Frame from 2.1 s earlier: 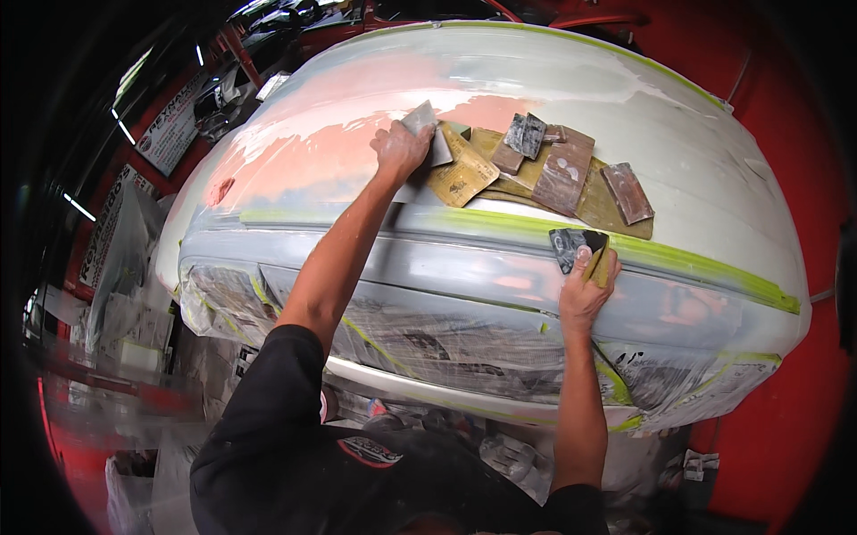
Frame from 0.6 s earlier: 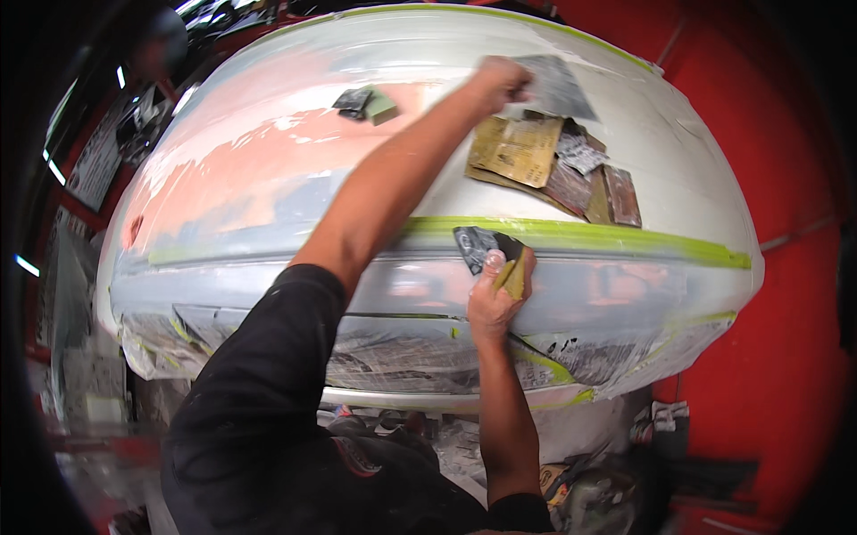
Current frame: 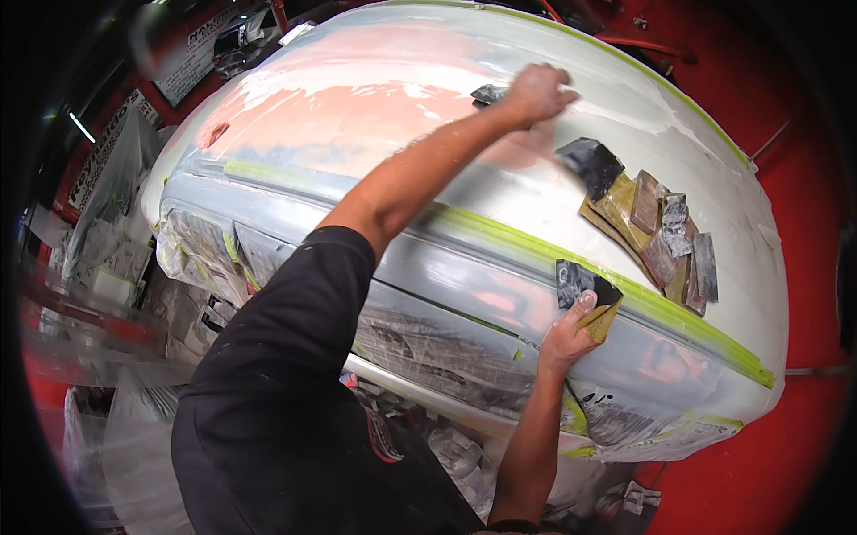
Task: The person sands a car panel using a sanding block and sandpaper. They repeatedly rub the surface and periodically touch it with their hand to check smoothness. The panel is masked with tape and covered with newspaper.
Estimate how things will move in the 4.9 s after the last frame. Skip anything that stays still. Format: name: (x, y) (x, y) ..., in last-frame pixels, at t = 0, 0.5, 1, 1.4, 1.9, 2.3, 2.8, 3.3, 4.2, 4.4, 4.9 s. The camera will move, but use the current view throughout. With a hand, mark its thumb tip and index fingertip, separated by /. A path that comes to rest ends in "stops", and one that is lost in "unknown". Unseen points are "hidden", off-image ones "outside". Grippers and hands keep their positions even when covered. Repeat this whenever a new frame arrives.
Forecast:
yellow sanding block with dark sandpaper: (589, 294) (605, 293) (613, 291) (609, 292) (602, 295) (593, 279) (601, 342) (676, 360) (722, 367) (683, 362) (659, 365)
left hand: (583, 103)/(569, 87) (505, 167)/(483, 126) (367, 146)/(356, 132) (353, 149)/(350, 161) (348, 145)/(340, 157) (385, 237)/(397, 216) (478, 312)/(507, 281) (477, 316)/(505, 281) (472, 319)/(498, 281) (467, 318)/(492, 278) (465, 318)/(490, 278)
right hand: (590, 293)/(593, 297) (603, 290)/(624, 290) (610, 286)/(637, 289) (609, 287)/(630, 287) (601, 285)/(621, 284) (591, 276)/(602, 275) (588, 355)/(618, 340) (657, 357)/(680, 353) (707, 371)/(721, 365) (689, 365)/(706, 355) (665, 365)/(687, 356)

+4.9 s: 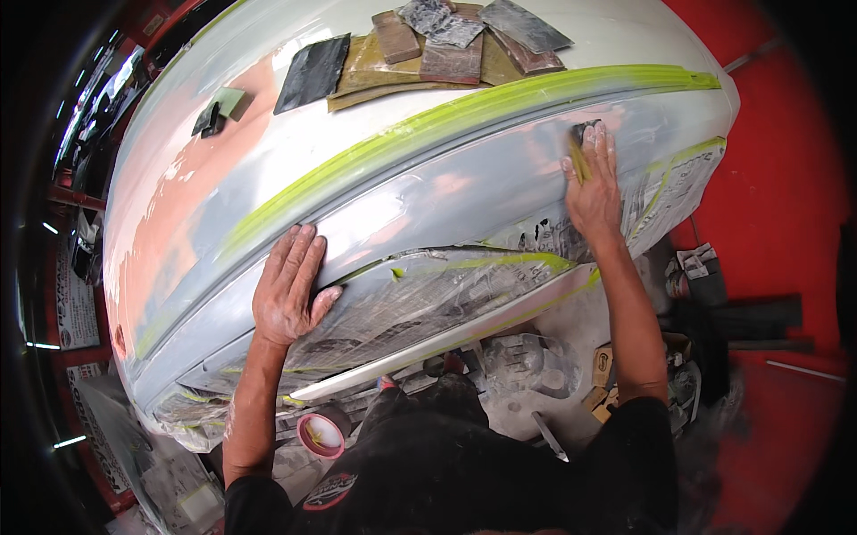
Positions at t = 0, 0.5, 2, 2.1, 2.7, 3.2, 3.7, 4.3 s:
yellow sanding block with dark sandpaper: (580, 151) (604, 156) (680, 146) (630, 154) (576, 173) (660, 140) (683, 118) (646, 150)
right hand: (584, 145)/(601, 119) (584, 152)/(617, 140) (658, 140)/(664, 152) (617, 153)/(634, 157) (576, 169)/(601, 149) (647, 138)/(667, 138) (671, 122)/(683, 122) (620, 153)/(643, 150)

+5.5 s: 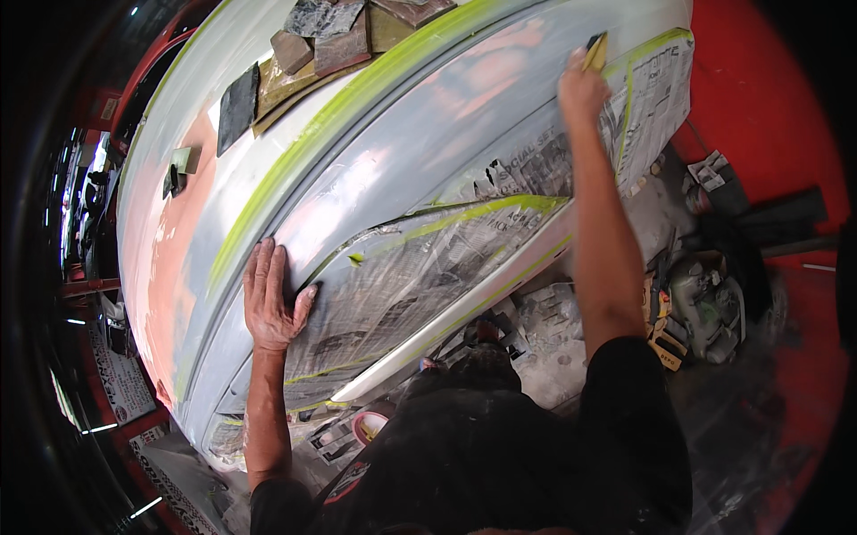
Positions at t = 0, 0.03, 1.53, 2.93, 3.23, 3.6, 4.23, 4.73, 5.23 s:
yellow sanding block with dark sandpaper: (595, 53) (574, 63) (411, 197) (385, 206) (525, 59) (364, 211) (307, 257) (362, 177) (419, 121)
left hand: (312, 285)/(280, 246) (311, 287)/(279, 249) (318, 284)/(282, 249) (321, 281)/(283, 245) (327, 281)/(290, 245) (292, 283)/(272, 261) (219, 353)/(217, 351) (215, 360)/(212, 354) (213, 362)/(211, 353)
right hand: (560, 67)/(575, 71) (543, 77)/(562, 76) (399, 194)/(433, 160) (389, 194)/(409, 158) (508, 82)/(521, 58) (369, 210)/(332, 197) (311, 266)/(277, 265) (364, 189)/(335, 174) (425, 133)/(400, 106)

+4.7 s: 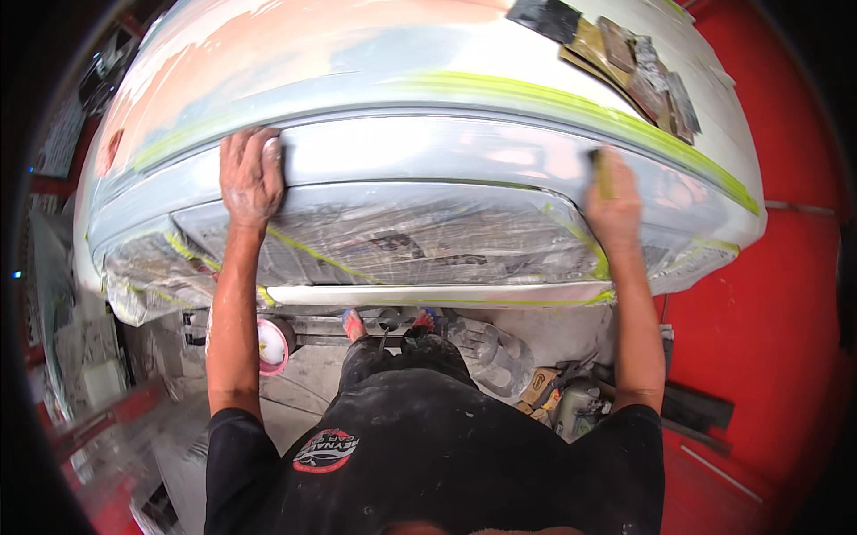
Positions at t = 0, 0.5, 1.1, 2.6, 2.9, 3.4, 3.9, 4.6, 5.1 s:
yellow sanding block with dark sandpaper: (600, 173) (634, 180) (702, 201) (703, 231) (599, 338) (562, 376) (533, 345) (484, 332) (517, 368)
left hand: (271, 139)/(273, 130) (266, 139)/(268, 128) (264, 138)/(266, 127) (479, 223)/(489, 148) (644, 231)/(669, 184) (679, 240)/(698, 202) (576, 223)/(603, 166) (286, 214)/(281, 137) (580, 225)/(610, 167)
right hand: (585, 175)/(589, 150) (625, 186)/(638, 162) (688, 203)/(702, 196) (694, 233)/(700, 232) (596, 333)/(595, 331) (559, 371)/(549, 375) (528, 342)/(519, 352) (476, 332)/(472, 345) (511, 365)/(504, 371)

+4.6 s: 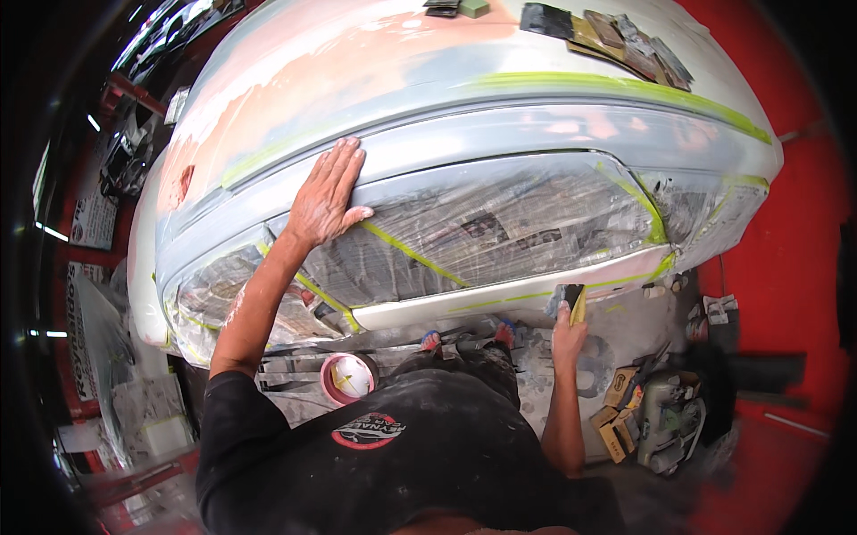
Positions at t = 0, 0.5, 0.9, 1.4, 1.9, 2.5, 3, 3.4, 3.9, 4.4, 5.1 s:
yellow sanding block with dark sandpaper: (569, 302) (604, 338) (618, 354) (636, 310) (584, 280) (526, 277) (573, 284) (614, 297) (602, 308) (574, 319) (596, 305)
left hand: (380, 211)/(365, 149) (622, 176)/(628, 123) (705, 176)/(709, 136) (656, 177)/(656, 127) (488, 188)/(468, 124) (267, 233)/(232, 201) (503, 197)/(456, 133) (649, 193)/(640, 127) (663, 185)/(639, 136) (666, 185)/(640, 144) (655, 189)/(641, 137)
right hand: (562, 302)/(560, 320) (598, 336)/(593, 345) (616, 350)/(609, 357) (630, 310)/(627, 326) (579, 280)/(583, 288) (515, 281)/(526, 290) (569, 289)/(575, 302) (613, 296)/(609, 303) (599, 309)/(598, 305) (578, 313)/(576, 305) (594, 307)/(595, 294)

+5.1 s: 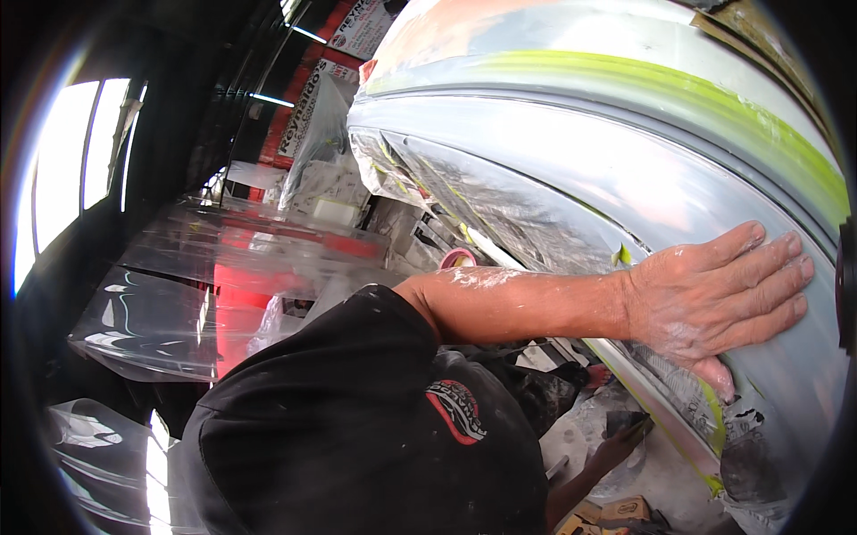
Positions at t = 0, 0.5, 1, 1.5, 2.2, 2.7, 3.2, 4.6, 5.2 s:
yellow sanding block with dark sandpaper: (629, 427) (645, 449) (614, 467) (564, 502) (602, 493) (600, 463) (576, 415) (815, 334) hidden
left hand: (719, 399)/(784, 296) (729, 386)/(799, 290) (727, 375)/(808, 307) unknown
right hand: (625, 425)/(644, 417) (641, 448)/(649, 451) (611, 464)/(606, 471) (567, 501)/(569, 502) (601, 491)/(606, 496) (597, 457)/(594, 467) (570, 409)/(582, 419) (790, 363)/(826, 354) unknown

